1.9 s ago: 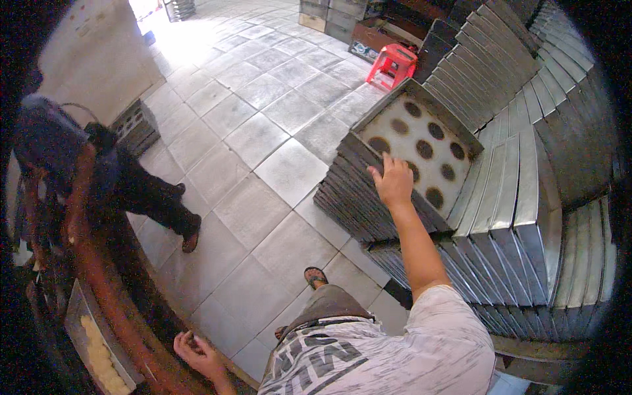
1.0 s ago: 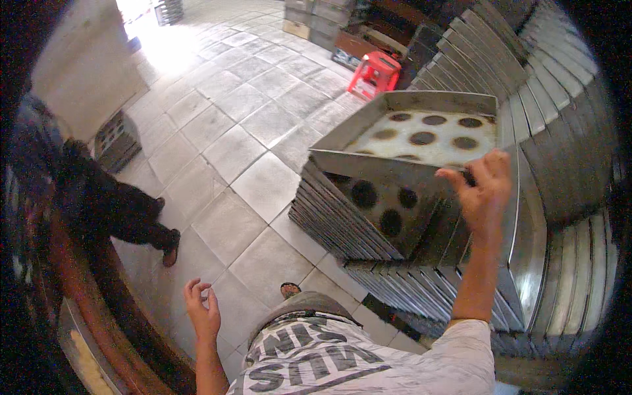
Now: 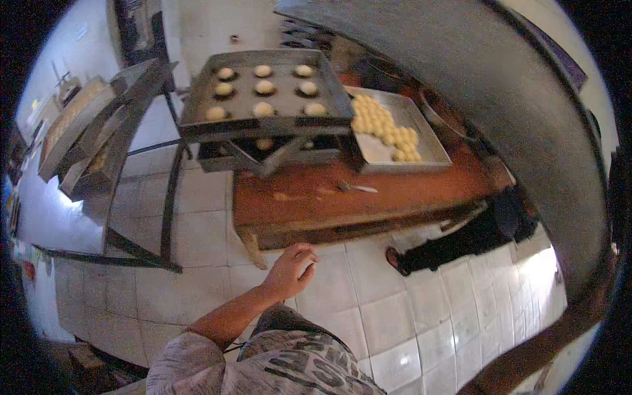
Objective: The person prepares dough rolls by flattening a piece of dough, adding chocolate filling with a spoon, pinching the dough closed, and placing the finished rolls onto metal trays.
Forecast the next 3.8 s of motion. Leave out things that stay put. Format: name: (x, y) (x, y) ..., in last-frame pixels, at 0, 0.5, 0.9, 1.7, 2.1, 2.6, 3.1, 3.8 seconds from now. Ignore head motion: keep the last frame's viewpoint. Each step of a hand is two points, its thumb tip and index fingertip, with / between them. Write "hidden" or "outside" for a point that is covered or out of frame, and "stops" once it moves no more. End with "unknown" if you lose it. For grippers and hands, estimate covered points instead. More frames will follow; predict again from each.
metal baking tray with dark round marks: (327, 155) (278, 75) (257, 97) stops
red-handled pastry brush: hidden hidden hidden hidden hidden (370, 84) (389, 64) (347, 34)
left hand: (309, 268)/(311, 260) (201, 171)/(194, 160) (218, 139)/(201, 112) (212, 133)/(191, 96) (165, 171)/(147, 163) (228, 216)/(213, 214) (212, 229)/(195, 225) (213, 91)/(207, 80)

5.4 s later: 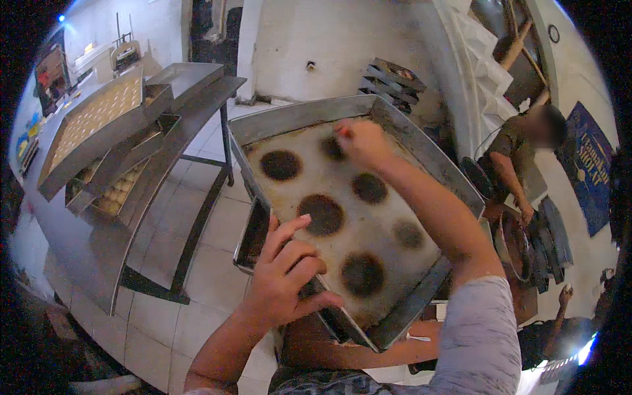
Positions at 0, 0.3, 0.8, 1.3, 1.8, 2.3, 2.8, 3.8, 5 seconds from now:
metal baking tray with dark round marks: (351, 212) (353, 215) (358, 199) stops
red-handled pastry brush: (344, 132) (294, 170) (516, 166) (503, 181) (471, 184) (478, 189) (487, 193) stops
metal spoon: (417, 338) (417, 338) (417, 338) (417, 338) (417, 338) (417, 338) (417, 338) (439, 354) (448, 291)
pale dough ball: hidden hidden hidden hidden hidden hidden hidden (460, 263) (347, 368)
left hand: (343, 301)/(320, 271) (342, 300)/(316, 268) (397, 222)/(400, 211) (442, 202)/(450, 193) (441, 211)/(445, 205) (166, 372)/(163, 367) outside (457, 277)/(463, 269) (349, 372)/(351, 366)
right hand: (344, 141)/(344, 134) (299, 162)/(295, 158) (520, 175)/(510, 160) (501, 180)/(502, 177) (473, 176)/(468, 186) (488, 186)/(480, 189) (445, 329)/(440, 323) (445, 356)/(441, 350) (439, 319)/(448, 297)

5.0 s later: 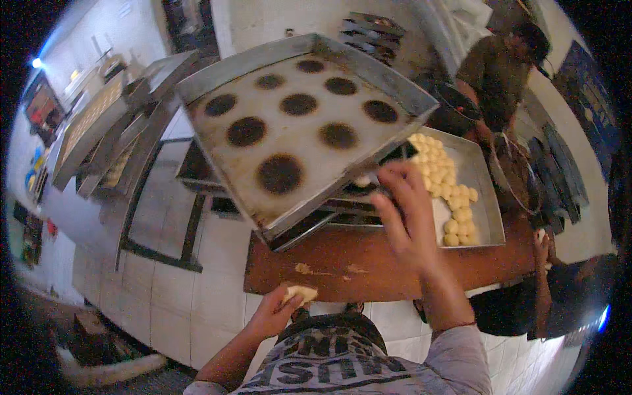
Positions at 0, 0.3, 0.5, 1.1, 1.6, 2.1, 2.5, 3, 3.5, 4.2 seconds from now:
metal spoon: (367, 181) (356, 263) (419, 239) (474, 206) (503, 185) (383, 246) (360, 269) stops
pale dough ball: (300, 293) (347, 251) (374, 267) (361, 261) (379, 241) (375, 246) (316, 262) (376, 261) (382, 267) (370, 289)
left hand: (301, 298)/(306, 293) (355, 263)/(357, 256) (380, 256)/(379, 250) (377, 258)/(366, 252) (392, 245)/(384, 234) (377, 259)/(378, 240) (318, 286)/(315, 260) (377, 259)/(378, 246) (384, 251)/(383, 251) (393, 244)/(396, 252)
right hand: (362, 215)/(366, 186) (381, 270)/(367, 263) (436, 237)/(425, 229) (513, 180)/(513, 183) (511, 198)/(507, 195) (399, 273)/(397, 253) (371, 285)/(367, 264) (388, 281)/(388, 263) (401, 268)/(404, 253) (388, 295)/(387, 286)

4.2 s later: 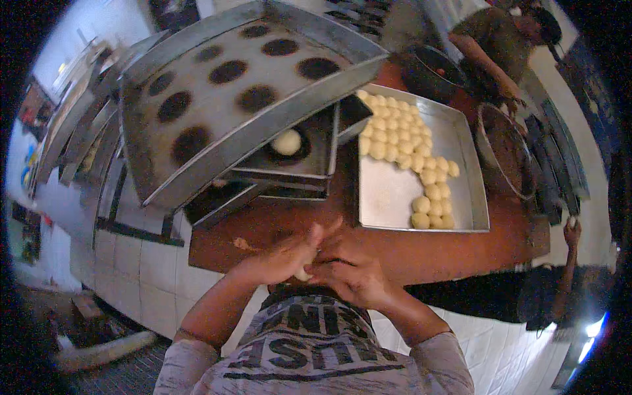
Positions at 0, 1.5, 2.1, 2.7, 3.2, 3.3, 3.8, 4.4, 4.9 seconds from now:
metal spoon: (315, 248) (315, 248) (315, 248) (300, 238) (510, 150) (515, 155) (508, 164) (343, 225) (271, 238)
pale dough ball: (304, 271) hidden (179, 131) stops
pale dough ball: (422, 205) hidden (419, 195) (230, 245) (292, 228) (301, 227) (313, 226) (323, 231) (251, 235)
left hand: (316, 221)/(336, 229) (169, 141)/(181, 124) (102, 150)/(115, 125) (240, 247)/(250, 236) (299, 216)/(297, 219) (307, 210)/(305, 216) (323, 228)/(316, 209) (321, 231)/(323, 226) (238, 249)/(246, 231)
right hand: (318, 279)/(315, 269) (285, 69)/(282, 42) (416, 190)/(418, 182) (308, 248)/(308, 237) (510, 159)/(511, 152) (520, 165)/(520, 158) (515, 172)/(514, 167) (346, 233)/(340, 229) (292, 261)/(278, 242)

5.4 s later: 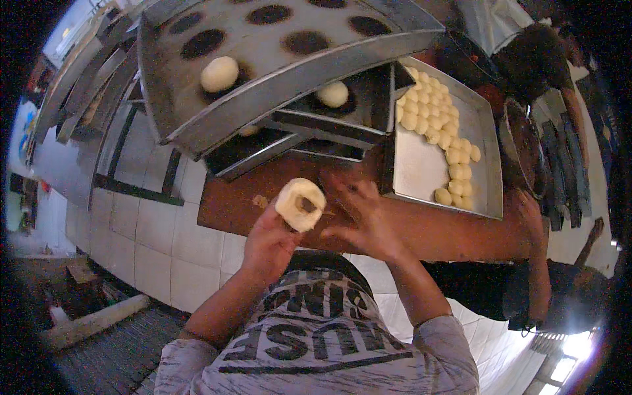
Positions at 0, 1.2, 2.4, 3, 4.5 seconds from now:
metal spoon: hidden (353, 220) (353, 220) (353, 220) (515, 172)
pale dough ball: (300, 204) (347, 216) (311, 208) (330, 17) (312, 45)
left hand: (292, 235)/(294, 191) (347, 199)/(351, 203) (361, 217)/(347, 191) (224, 137)/(227, 99) (450, 149)/(456, 148)
right hand: (335, 222)/(336, 191) (358, 215)/(362, 201) (352, 214)/(349, 198) (322, 34)/outside (510, 186)/(509, 179)

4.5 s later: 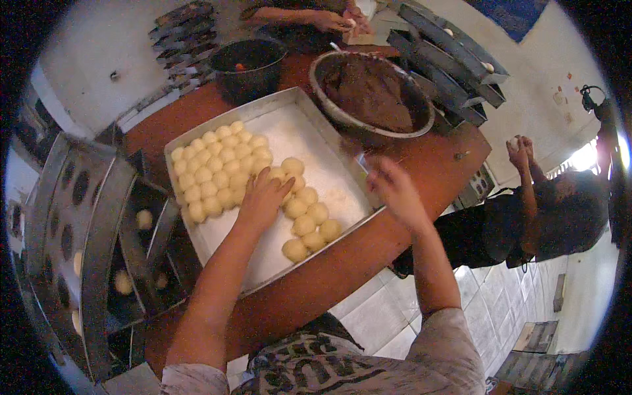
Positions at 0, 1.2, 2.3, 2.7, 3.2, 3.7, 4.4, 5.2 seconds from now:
metal spoon: (360, 160) (262, 239) (187, 337) (204, 323) (191, 361) stops
pale dough ball: (282, 195) (217, 310) (183, 328) (164, 334) (185, 338) (193, 342) (190, 344) (181, 348)
left hand: (277, 193)/(286, 182) (216, 315)/(214, 299) (180, 341)/(179, 326) (168, 358)/(157, 336) (190, 356)/(165, 335) (184, 354)/(185, 334) (168, 335)/(186, 324) (125, 341)/(150, 308)
right hand: (373, 175)/(367, 166) (284, 250)/(280, 242) (213, 343)/(198, 330) (228, 330)/(207, 320) (188, 354)/(172, 338) (189, 343)/(183, 336) (186, 347)/(183, 339) (181, 356)/(180, 350)

